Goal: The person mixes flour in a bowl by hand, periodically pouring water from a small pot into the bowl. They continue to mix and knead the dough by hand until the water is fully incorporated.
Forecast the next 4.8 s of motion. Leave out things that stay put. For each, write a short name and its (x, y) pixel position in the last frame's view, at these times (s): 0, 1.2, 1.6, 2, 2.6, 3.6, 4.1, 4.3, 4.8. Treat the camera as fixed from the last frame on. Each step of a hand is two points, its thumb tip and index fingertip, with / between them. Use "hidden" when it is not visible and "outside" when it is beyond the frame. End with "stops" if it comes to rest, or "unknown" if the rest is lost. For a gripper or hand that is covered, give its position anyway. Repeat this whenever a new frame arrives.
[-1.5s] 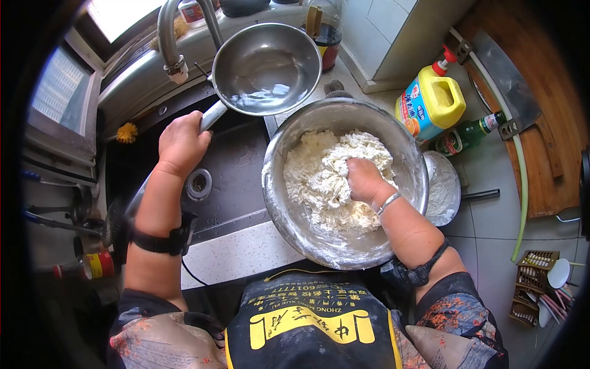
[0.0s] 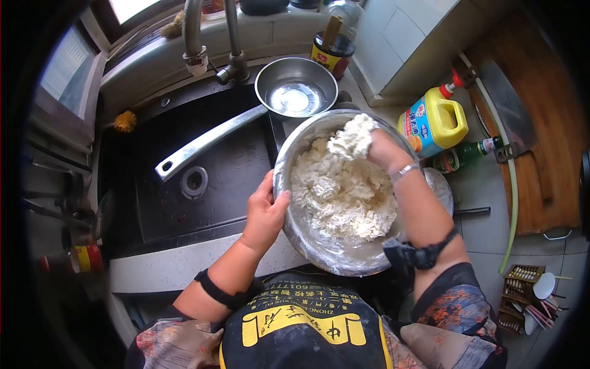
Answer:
white flour dough: (343, 186) (338, 194) (342, 195) (339, 192) (333, 189) (335, 190) (345, 186) (327, 190) (344, 195)
left hand: (289, 192)/(286, 169) (287, 173)/(289, 157) (291, 172)/(293, 149) (287, 171)/(289, 146) (282, 161)/(283, 136) (286, 159)/(290, 133) (289, 155)/(298, 130) (291, 151)/(299, 129) (290, 150)/(297, 128)
right hand: (347, 137)/(342, 134) (345, 161)/(349, 155) (316, 203)/(315, 194) (340, 221)/(339, 217) (352, 162)/(340, 158) (324, 174)/(322, 165) (355, 141)/(346, 136) (301, 156)/(296, 153) (327, 222)/(324, 220)

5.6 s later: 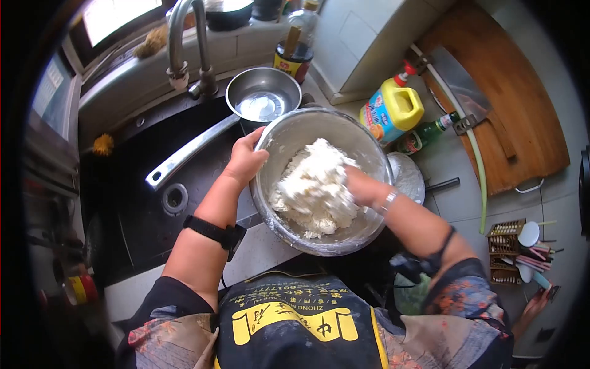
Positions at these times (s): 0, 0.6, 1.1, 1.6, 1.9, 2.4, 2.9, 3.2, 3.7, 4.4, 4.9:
large steel mixing bowl: (323, 181) (317, 179) (321, 183) (319, 180) (315, 190) (319, 180) (324, 187) (311, 185) (313, 185) (318, 187) (318, 182)
white flour dough: (316, 186) (311, 184) (315, 191) (299, 179) (303, 195) (310, 178) (311, 187) (315, 179) (303, 190) (306, 190) (310, 178)
left hand: (265, 154)/(270, 130) (264, 154)/(267, 130) (265, 138)/(262, 128) (253, 142)/(259, 137) (259, 134)/(264, 133) (260, 133)/(264, 129) (279, 218)/(277, 209) (250, 188)/(248, 187) (250, 179)/(249, 177) (255, 167)/(255, 164) (252, 158)/(260, 152)
right hand: (334, 187)/(325, 181) (307, 185)/(309, 178) (328, 174)/(319, 174) (275, 146)/(271, 146) (304, 230)/(305, 230) (308, 143)/(303, 142) (322, 178)/(320, 175) (344, 172)/(336, 160) (292, 223)/(282, 214) (286, 230)/(276, 223) (320, 153)/(321, 147)

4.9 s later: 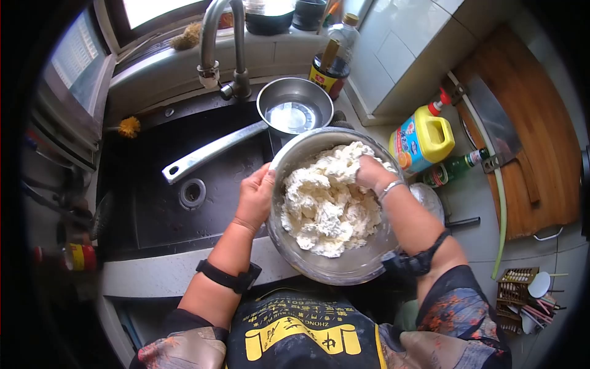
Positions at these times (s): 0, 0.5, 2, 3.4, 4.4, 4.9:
large steel mixing bowl: (337, 205) (342, 202) (331, 196) (332, 192) (331, 195) (327, 192)
white flour dough: (330, 198) (325, 208) (328, 195) (319, 192) (312, 190) (313, 191)
left hand: (274, 170)/(283, 164) (275, 164)/(281, 159) (271, 180)/(275, 156) (273, 173)/(275, 149) (279, 202)/(272, 177) (269, 192)/(269, 174)
right hand: (345, 174)/(346, 168) (325, 242)/(321, 238) (349, 167)/(345, 158) (324, 169)/(312, 170) (306, 169)/(309, 169) (289, 196)/(287, 195)

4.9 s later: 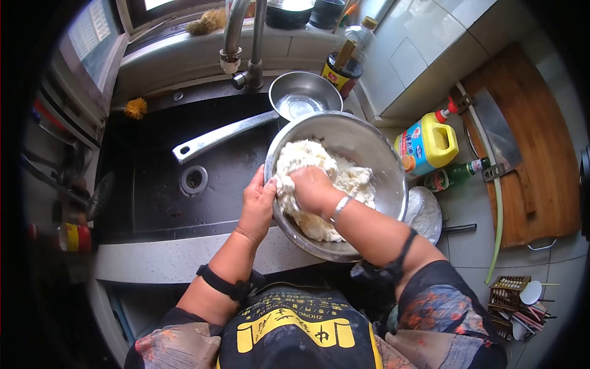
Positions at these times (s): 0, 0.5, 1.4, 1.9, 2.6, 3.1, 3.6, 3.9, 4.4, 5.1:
large steel mixing bowl: (336, 186) (335, 212) (355, 204) (344, 210) (343, 207) (345, 214) (351, 224) (351, 224) (342, 222) (344, 223)
white flour dough: (321, 184) (330, 210) (341, 206) (328, 222) (343, 212) (329, 214) (332, 215) (351, 232) (327, 225) (347, 211)
left hand: (279, 182)/(279, 164) (286, 167)/(290, 149) (302, 183)/(298, 162) (304, 160)/(306, 153) (298, 166)/(295, 148) (303, 173)/(307, 154) (296, 186)/(298, 164) (298, 183)/(298, 163) (300, 178)/(300, 158) (292, 182)/(291, 161)
right hand: (297, 188)/(294, 187) (353, 172)/(347, 167) (350, 169)/(350, 164) (328, 250)/(326, 249) (367, 203)/(359, 197) (328, 223)/(323, 214) (336, 197)/(333, 193) (377, 227)/(367, 211) (321, 246)/(311, 232) (380, 191)/(367, 176)

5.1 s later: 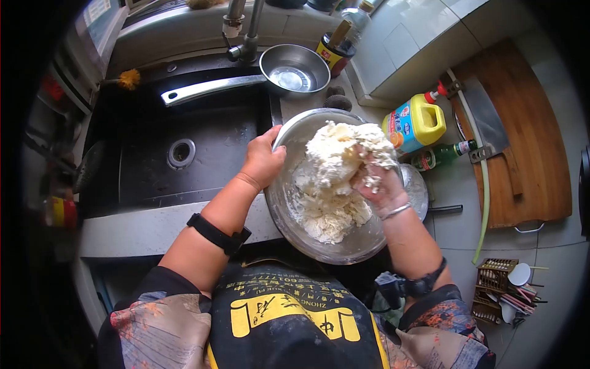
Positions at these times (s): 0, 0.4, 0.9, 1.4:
large steel mixing bowl: (334, 185) (343, 185) (343, 185) (347, 181)
white flour dough: (336, 175) (342, 192) (352, 193) (347, 188)
left hand: (282, 147)/(282, 127) (290, 156)/(286, 125) (338, 210)/(344, 179) (295, 180)/(286, 155)
right hand: (369, 155)/(357, 143) (345, 196)/(341, 182) (367, 215)/(361, 204) (369, 202)/(365, 172)

